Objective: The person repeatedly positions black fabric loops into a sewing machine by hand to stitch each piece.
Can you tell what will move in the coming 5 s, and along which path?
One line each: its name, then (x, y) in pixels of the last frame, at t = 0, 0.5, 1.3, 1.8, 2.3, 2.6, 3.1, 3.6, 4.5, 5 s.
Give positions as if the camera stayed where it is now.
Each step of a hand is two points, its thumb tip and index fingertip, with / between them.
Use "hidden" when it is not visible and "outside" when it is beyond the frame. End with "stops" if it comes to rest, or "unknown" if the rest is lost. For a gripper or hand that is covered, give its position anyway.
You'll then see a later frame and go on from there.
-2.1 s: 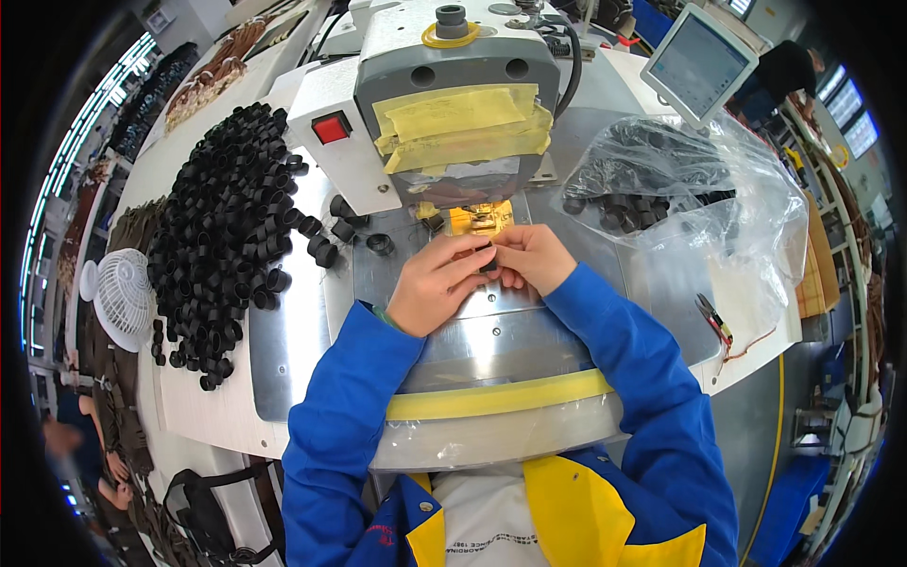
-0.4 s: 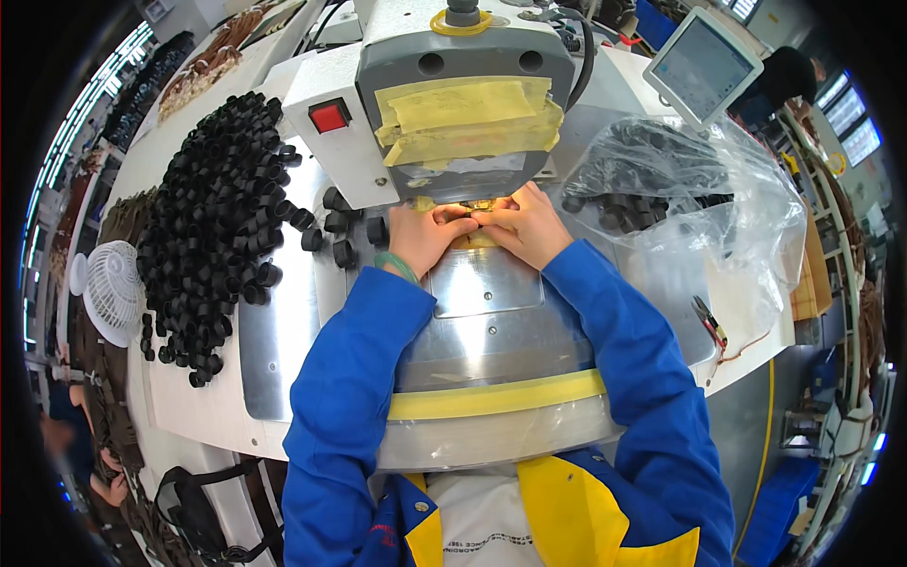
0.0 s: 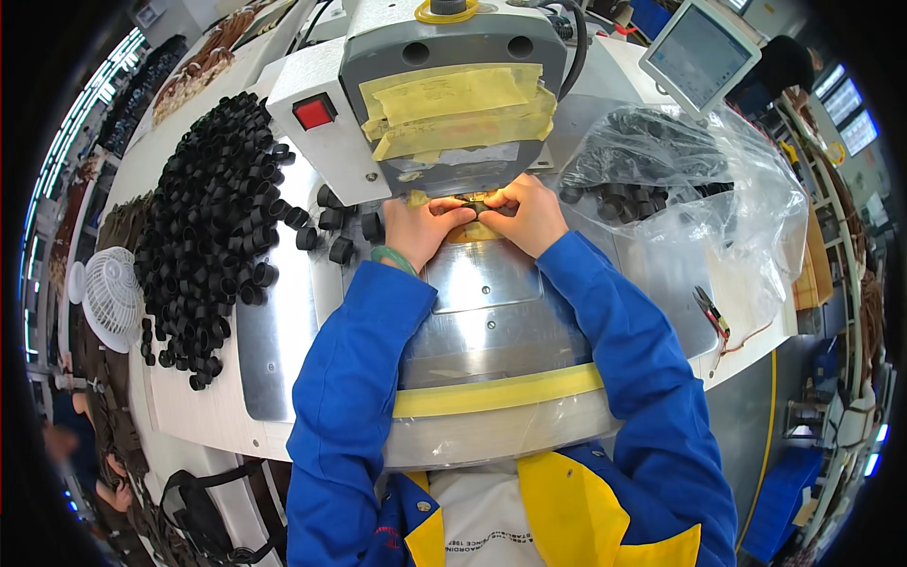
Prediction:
black fabric loop: (476, 208) (476, 208) (472, 208) (483, 225) (485, 260) (471, 232) (475, 209) stops
left hand: (470, 209)/(460, 211) (468, 212)/(457, 214) (465, 211)/(456, 212) (472, 226)/(462, 221) (466, 238)/(476, 226) (464, 232)/(458, 225) (465, 218)/(455, 208) stops
right hand: (486, 216)/(497, 207) (487, 216)/(497, 208) (482, 217)/(491, 207) (490, 231)/(491, 216) (477, 260)/(490, 254) (483, 247)/(485, 235) (489, 216)/(495, 208) stops

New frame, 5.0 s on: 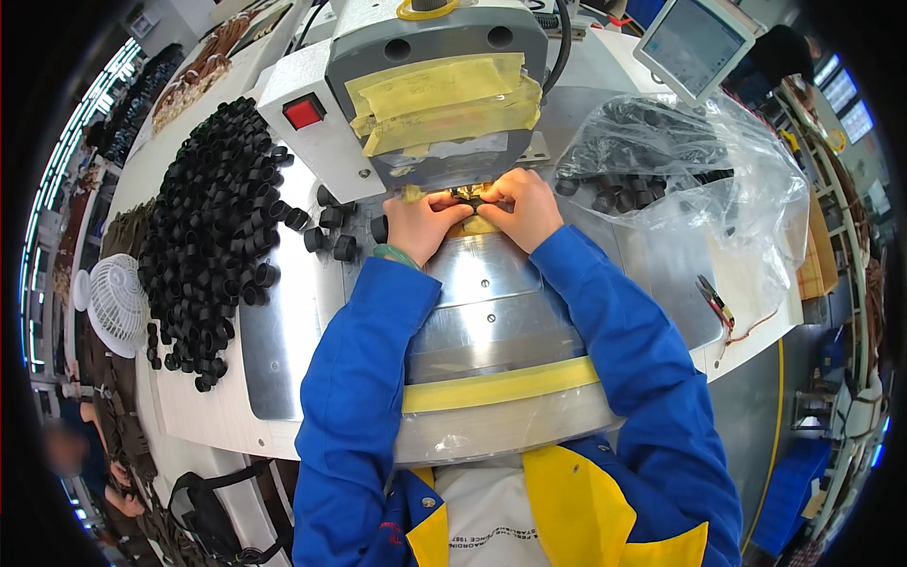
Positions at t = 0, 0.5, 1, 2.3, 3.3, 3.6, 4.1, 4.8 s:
black fabric loop: (473, 203) (439, 247) (497, 207) hidden hidden hidden hidden hidden
black fabric loop: hidden hidden hidden (477, 262) (480, 222) (471, 209) stops
left hand: (466, 210)/(454, 204) (423, 259)/(422, 238) (340, 206)/(331, 207) (475, 272)/(472, 257) (442, 236)/(445, 216) (462, 226)/(451, 208) (462, 213)/(454, 204) (459, 211)/(450, 205)
right hand: (485, 210)/(491, 201) (476, 254)/(481, 245) (505, 223)/(511, 218) (497, 262)/(496, 250) (493, 234)/(481, 216) (487, 228)/(474, 215) (486, 210)/(493, 200) (481, 210)/(489, 199)

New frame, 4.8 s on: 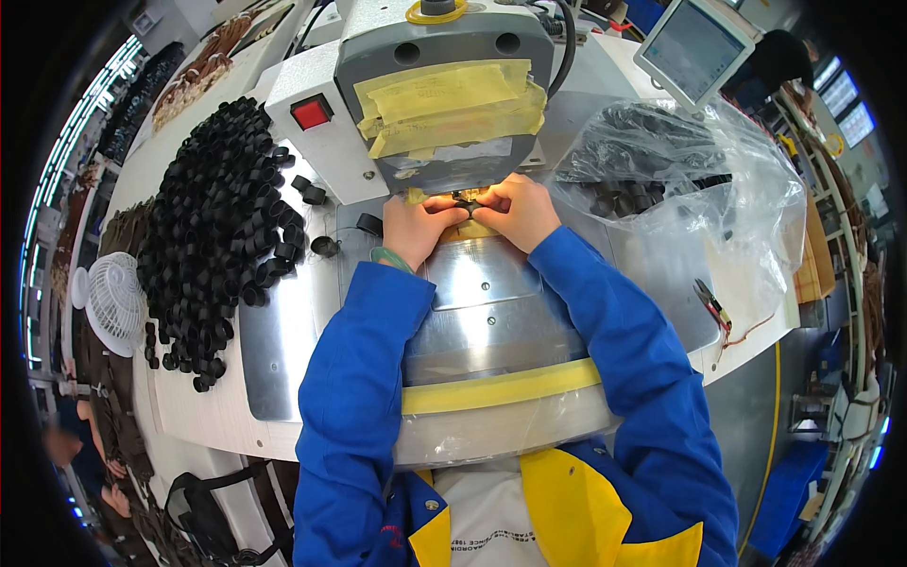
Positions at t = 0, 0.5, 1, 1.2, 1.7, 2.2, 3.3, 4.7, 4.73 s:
black fabric loop: (469, 207) (472, 206) (478, 234) (482, 242) (482, 264) (473, 206) (472, 206) (448, 258) (445, 253)
left hand: (459, 214)/(451, 209) (465, 212)/(453, 207) (468, 239)/(453, 228) (468, 250)/(461, 246) (457, 243)/(461, 232) (465, 217)/(451, 206) (467, 214)/(453, 208) (431, 267)/(435, 243) (426, 268)/(432, 243)
right hand: (481, 213)/(489, 202) (482, 214)/(489, 204) (489, 241)/(490, 228) (477, 254)/(484, 237) (482, 275)/(489, 262) (487, 215)/(492, 203) (485, 213)/(492, 204) (475, 261)/(483, 247) (480, 257)/(488, 245)

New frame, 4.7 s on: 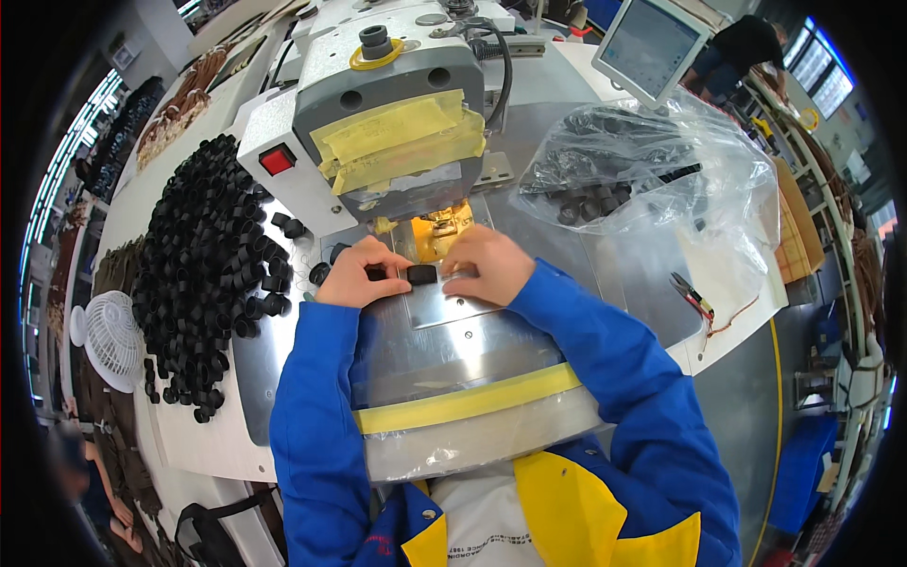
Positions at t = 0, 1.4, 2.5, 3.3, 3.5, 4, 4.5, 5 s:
black fabric loop: (319, 274) (444, 274) (451, 256) (446, 243) (441, 228) stops
left hand: (404, 290)/(408, 265) (448, 289)/(444, 266) (448, 277)/(439, 256) (426, 258)/(415, 249) (439, 241)/(425, 228) (438, 234)/(429, 228) stops
right hand: (453, 274)/(459, 262) (465, 251)/(464, 244) (460, 252)/(467, 245) (461, 257)/(451, 243) (456, 243)/(445, 232) (456, 233)/(463, 219) stops

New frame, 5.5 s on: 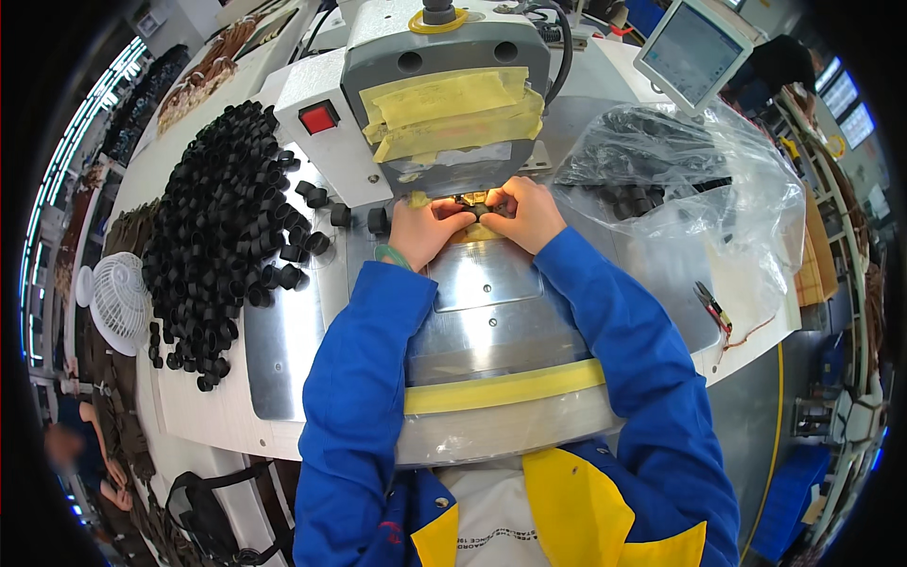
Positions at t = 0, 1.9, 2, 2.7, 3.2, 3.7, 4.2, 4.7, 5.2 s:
black fabric loop: (478, 211) (473, 209) (473, 210) (469, 211) (474, 209) (464, 249) hidden hidden hidden
black fabric loop: (340, 215) (340, 215) (340, 215) (340, 215) (340, 215) (340, 215) (361, 229) (476, 258) (455, 241)
left hand: (468, 219)/(453, 210) (467, 221)/(456, 212) (468, 220)/(458, 211) (468, 219)/(457, 214) (468, 218)/(457, 213) (450, 254)/(445, 240) (384, 234)/(384, 214) (476, 272)/(483, 235) (464, 253)/(462, 242)
right hand: (487, 221)/(493, 206) (486, 217)/(492, 208) (486, 216)/(492, 207) (482, 217)/(489, 206) (483, 218)/(492, 208) (477, 259)/(484, 243) (611, 209)/(620, 207) (490, 242)/(484, 256) (483, 248)/(483, 232)

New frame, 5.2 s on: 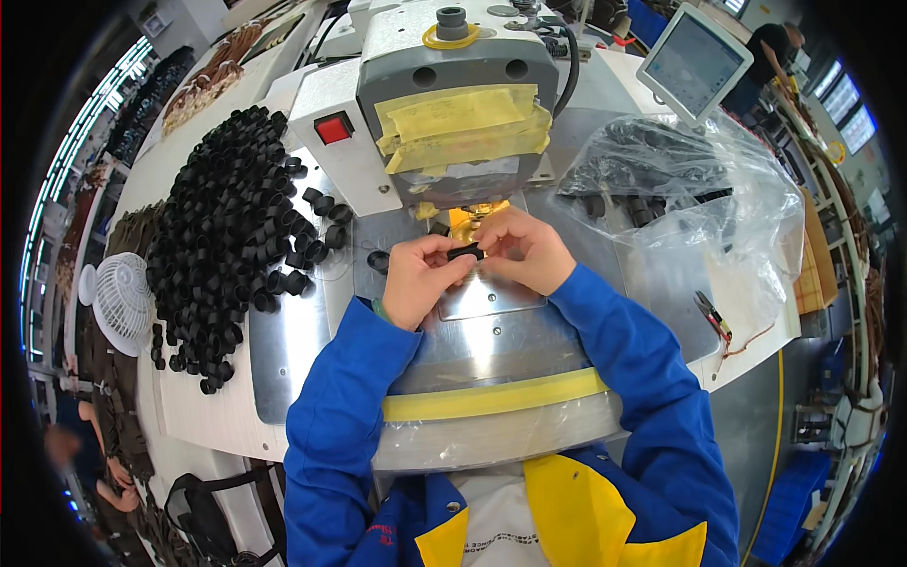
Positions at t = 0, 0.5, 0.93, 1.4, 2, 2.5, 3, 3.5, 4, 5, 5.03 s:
black fabric loop: (465, 252) (475, 264) (488, 233) (477, 223) (480, 219) (481, 219) (476, 219) (482, 218) (483, 248) (477, 220) (478, 220)
left hand: (469, 263)/(467, 252) (479, 274)/(479, 267) (464, 255)/(472, 248) (473, 238)/(458, 223) (475, 227)/(462, 222) (475, 226)/(464, 221) (469, 226)/(459, 222) (474, 225)/(461, 219) (473, 255)/(459, 241) (475, 231)/(462, 224) (475, 230)/(462, 221)
right hand: (487, 258)/(488, 242) (494, 272)/(495, 260) (495, 246)/(501, 224) (491, 237)/(490, 228) (492, 227)/(498, 217) (491, 228)/(498, 216) (487, 229)/(496, 218) (490, 228)/(498, 218) (495, 258)/(495, 242) (491, 229)/(491, 222) (491, 228)/(492, 221)

